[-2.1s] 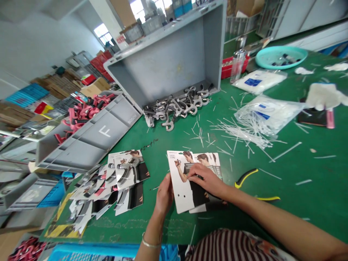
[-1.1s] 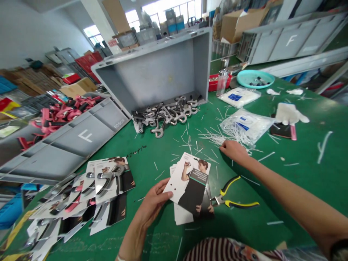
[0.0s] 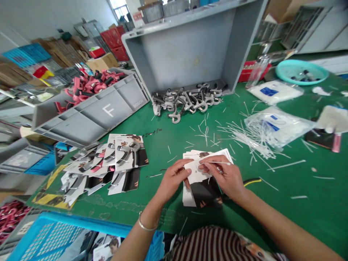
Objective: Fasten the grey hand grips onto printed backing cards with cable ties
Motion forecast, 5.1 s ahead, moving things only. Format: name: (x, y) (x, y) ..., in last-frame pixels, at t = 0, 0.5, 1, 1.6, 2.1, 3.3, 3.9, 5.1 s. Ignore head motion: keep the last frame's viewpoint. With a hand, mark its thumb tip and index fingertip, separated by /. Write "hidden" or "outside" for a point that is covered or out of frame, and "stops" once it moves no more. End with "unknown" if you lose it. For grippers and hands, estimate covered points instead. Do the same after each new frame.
printed backing card: (203, 181) (203, 181) (200, 180) (199, 180) (199, 181) (198, 186) (199, 189) (195, 169)
white cable tie: (215, 163) (214, 161) (212, 156) (213, 154) (203, 156) (194, 165) (191, 172) hidden
left hand: (191, 171)/(195, 162) (190, 170)/(193, 161) (188, 169)/(192, 160) (187, 169)/(192, 162) (181, 160)/(188, 162) (190, 177)/(193, 174) (187, 182)/(184, 169) (181, 183)/(180, 173)
right hand: (207, 165)/(204, 162) (207, 162)/(203, 161) (205, 159)/(202, 158) (204, 158)/(201, 157) (194, 162)/(193, 164) (193, 167)/(190, 168) (190, 180)/(190, 177) (182, 119)/(181, 119)

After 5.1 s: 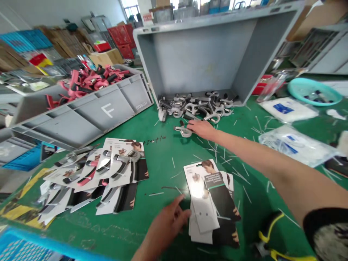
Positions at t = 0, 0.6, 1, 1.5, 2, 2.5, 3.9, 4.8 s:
printed backing card: (206, 193) (210, 197) (212, 199) (208, 198) (209, 197) (209, 197) (205, 185) (207, 174)
grey hand grip: (184, 130) (216, 206) (220, 215) (222, 217) (223, 215) (223, 216) (215, 201) (216, 186)
grey hand grip: (194, 117) (224, 155) stops
left hand: (189, 212)/(186, 195) (198, 194)/(204, 187) (197, 189)/(204, 185) (213, 193)/(215, 192) (214, 194)/(216, 192) (215, 198)/(216, 197) (208, 207)/(211, 207) (208, 195)/(210, 194)
right hand: (192, 130)/(190, 129) (222, 189)/(215, 187) (230, 213)/(224, 208) (218, 196)/(219, 201) (218, 200)/(217, 203) (218, 199)/(216, 200) (215, 202)/(216, 207) (215, 192)/(217, 195)

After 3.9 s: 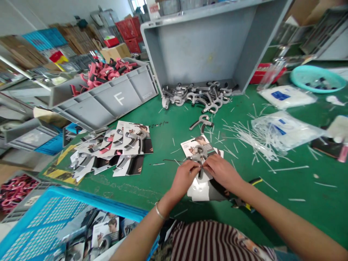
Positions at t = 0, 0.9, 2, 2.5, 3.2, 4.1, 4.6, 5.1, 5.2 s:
printed backing card: (199, 158) (201, 149) (200, 151) (197, 156) (207, 165) (205, 172) (195, 155) (185, 138) (184, 138)
grey hand grip: (200, 157) (202, 148) (201, 149) (197, 152) (209, 160) (204, 166) (195, 150) (186, 135) (186, 136)
yellow and black cutting pliers: (245, 200) (245, 200) (245, 200) (246, 201) (239, 179) (223, 172) (219, 177) (206, 172) (206, 171)
left hand: (198, 169)/(201, 170) (199, 161)/(201, 161) (204, 168)/(200, 159) (182, 153)/(183, 153) (200, 170)/(199, 165) (197, 170)/(198, 169) unknown
right hand: (205, 167)/(205, 171) (205, 160)/(206, 163) (205, 160)/(205, 163) (249, 207)/(238, 175) (247, 187)/(236, 170) (232, 176)/(226, 171) (216, 183)/(211, 182) (203, 178)/(203, 163) (203, 178)/(203, 163)

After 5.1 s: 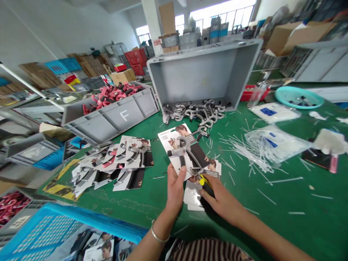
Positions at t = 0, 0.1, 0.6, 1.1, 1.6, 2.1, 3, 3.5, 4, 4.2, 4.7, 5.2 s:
printed backing card: (183, 151) (183, 151) (184, 153) (166, 148) (115, 137) hidden hidden hidden hidden hidden hidden hidden
grey hand grip: (184, 149) (184, 149) (186, 151) (166, 146) (116, 136) hidden hidden hidden hidden hidden hidden hidden
yellow and black cutting pliers: (204, 183) (204, 183) (203, 184) (217, 208) (253, 181) (262, 184) (257, 160) (298, 158) outside outside outside (310, 193)
stack of printed backing cards: (200, 190) (200, 190) (200, 190) (200, 190) (200, 190) (193, 177) (227, 140) (235, 147) outside outside outside (203, 217)
left hand: (182, 168)/(180, 161) (183, 168)/(180, 161) (184, 169)/(181, 163) (161, 156)/(161, 155) (187, 181)/(183, 177) (181, 172)/(180, 167) (205, 149)/(206, 148) (210, 162)/(210, 160) outside/(312, 253) (320, 215)/(317, 211) outside/(318, 246) (179, 221)/(174, 204)
right hand: (201, 190)/(201, 175) (201, 189)/(200, 175) (201, 189)/(199, 182) (215, 213)/(214, 218) (247, 188)/(249, 176) (241, 194)/(239, 177) (253, 154)/(253, 159) (297, 151)/(292, 155) outside outside outside (316, 204)/(326, 198)

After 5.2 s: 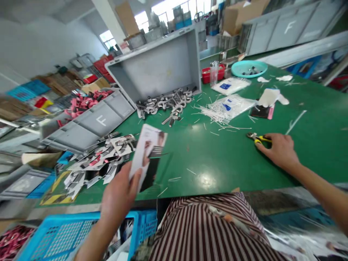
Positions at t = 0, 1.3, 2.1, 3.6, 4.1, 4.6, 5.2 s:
yellow and black cutting pliers: (259, 139) (267, 141) (278, 148) stops
stack of printed backing cards: (148, 157) (192, 114) hidden (190, 134) stops
printed backing card: hidden hidden hidden (189, 146) (176, 137) (176, 143) (176, 139)
white cable tie: hidden hidden (242, 127) (189, 142) (192, 132) (187, 127) (183, 130)
left hand: (145, 173)/(143, 166) (185, 129)/(188, 123) unknown
right hand: (258, 144)/(266, 138) (265, 142)/(273, 139) (249, 125)/(249, 127) (189, 136)/(191, 137) (190, 130)/(191, 132) (184, 128)/(183, 128) (180, 131)/(180, 131)

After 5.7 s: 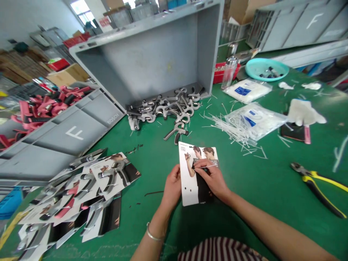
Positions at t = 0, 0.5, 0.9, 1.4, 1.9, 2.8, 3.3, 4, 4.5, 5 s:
printed backing card: (195, 174) (191, 183) (198, 179) (192, 183) (193, 184) (193, 186) (199, 178) (203, 200) (211, 205) (208, 199)
white cable tie: (204, 167) (193, 175) (196, 170) (193, 175) (193, 176) (195, 181) hidden hidden hidden hidden
white cable tie: hidden hidden hidden hidden hidden hidden (243, 143) (239, 155) (212, 167) (206, 181)
left hand: (188, 174)/(188, 166) (184, 189)/(185, 181) (188, 203)/(203, 195) (189, 187)/(194, 184) (188, 187)/(193, 189) unknown
right hand: (197, 168)/(196, 170) (194, 174)/(190, 175) (199, 167)/(195, 168) (197, 171)/(194, 172) (199, 173)/(193, 173) (197, 181)/(197, 184) (243, 147)/(243, 147) (243, 147)/(240, 147) (216, 165)/(216, 166) (214, 180)/(208, 176)

